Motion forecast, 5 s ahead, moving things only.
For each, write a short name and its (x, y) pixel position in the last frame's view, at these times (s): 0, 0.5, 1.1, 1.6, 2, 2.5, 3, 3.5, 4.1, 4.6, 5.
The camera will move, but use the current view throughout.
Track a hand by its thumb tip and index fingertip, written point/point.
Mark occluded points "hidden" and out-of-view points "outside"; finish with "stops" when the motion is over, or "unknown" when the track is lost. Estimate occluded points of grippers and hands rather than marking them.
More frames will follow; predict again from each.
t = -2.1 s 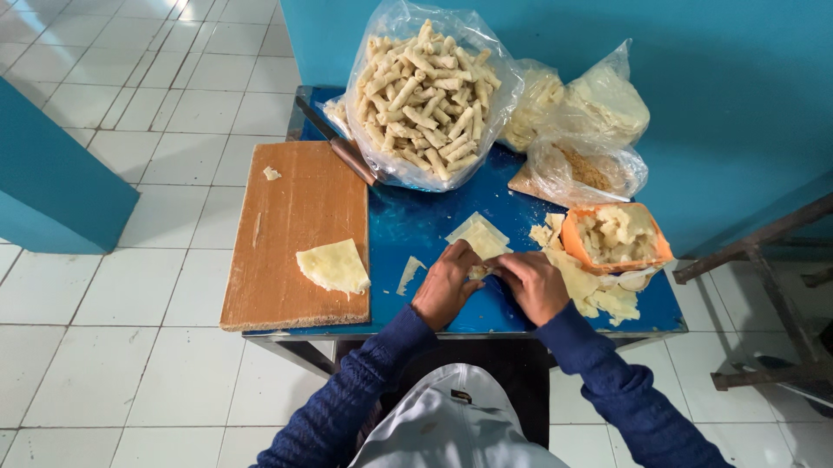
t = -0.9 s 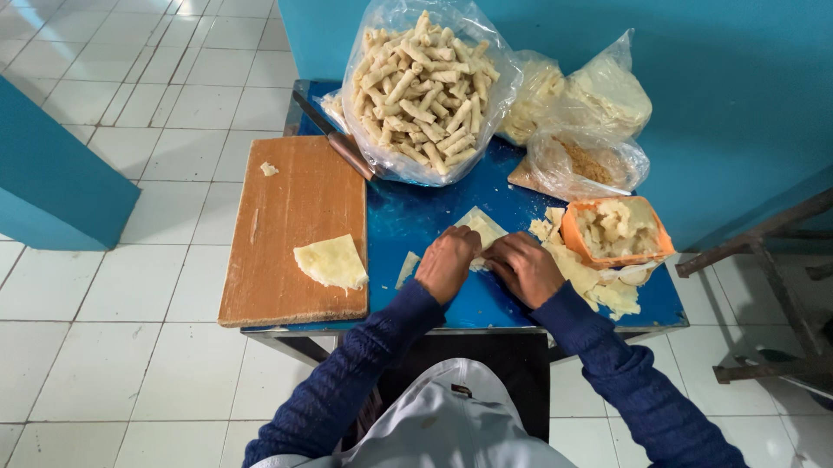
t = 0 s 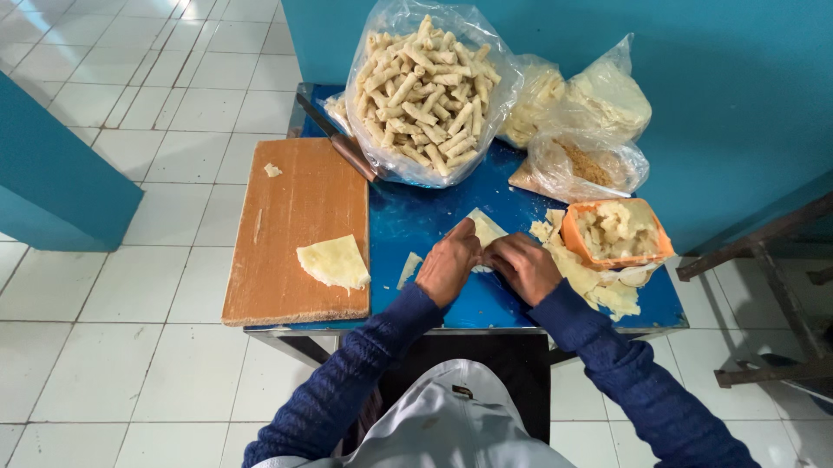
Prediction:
pale pastry wrapper with filling: (483, 255) (479, 257) (480, 254) (479, 250) (478, 248) (479, 238) (482, 225) (500, 232) (497, 271) (507, 286) (504, 298)
left hand: (480, 260)/(474, 256) (478, 269)/(478, 249) (477, 260)/(473, 250) (475, 254)/(474, 248) (473, 253)/(474, 244) (470, 275)/(472, 251) (488, 294)/(482, 259) (486, 282)/(483, 255) (489, 277)/(488, 266) (496, 290)/(496, 284) (499, 303)/(496, 295)
right hand: (487, 260)/(491, 250) (489, 254)/(490, 248) (485, 255)/(490, 250) (490, 254)/(490, 242) (498, 252)/(485, 238) (502, 243)/(478, 225) (488, 226)/(482, 193) (509, 233)/(500, 213) (516, 286)/(510, 267) (516, 295)/(526, 272) (516, 305)/(523, 287)

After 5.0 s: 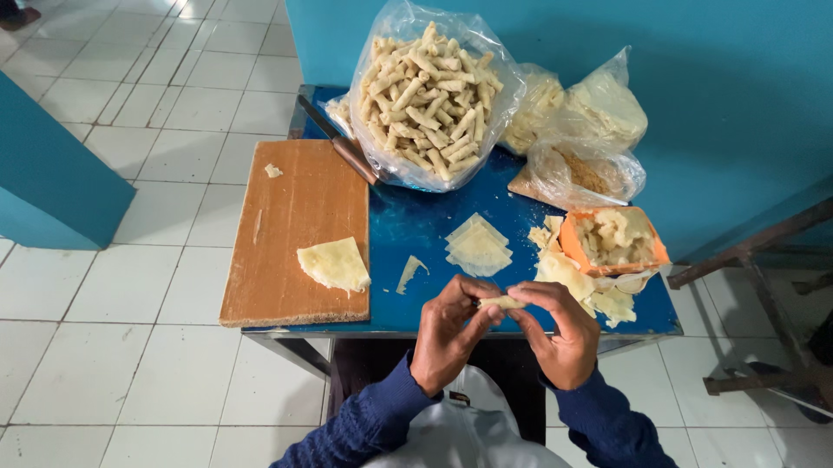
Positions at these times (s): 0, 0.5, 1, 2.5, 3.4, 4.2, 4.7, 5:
pale pastry wrapper with filling: (501, 303) (498, 305) (526, 128) hidden hidden hidden hidden hidden
white plastic spoon: hidden hidden hidden (596, 189) (560, 217) (505, 264) (580, 211) (585, 202)
left hand: (497, 307)/(494, 300) (498, 315)/(499, 300) (467, 285)/(454, 257) (454, 257)/(444, 228) (459, 254)/(454, 248) (465, 261)/(457, 240) (470, 258)/(465, 241) (470, 261)/(469, 240)
right hand: (514, 310)/(521, 292) (507, 319)/(519, 300) (535, 143)/(551, 126) (617, 188)/(610, 192) (589, 224)/(584, 219) (534, 271)/(530, 263) (602, 222)/(601, 223) (593, 188)/(591, 189)

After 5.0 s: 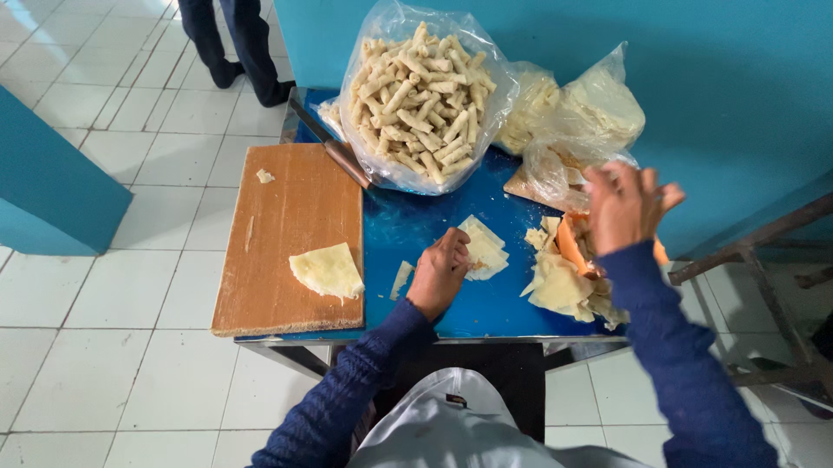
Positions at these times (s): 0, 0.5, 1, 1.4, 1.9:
white plastic spoon: (584, 201) (593, 186) stops
left hand: (468, 263)/(466, 242) (474, 282)/(473, 251) (473, 282)/(473, 255) (470, 272)/(472, 257) (465, 249)/(466, 245)
right hand: (591, 187)/(589, 187) (507, 261)/(512, 259) (497, 270)/(490, 267) (487, 249)/(491, 249) (487, 249)/(483, 247)

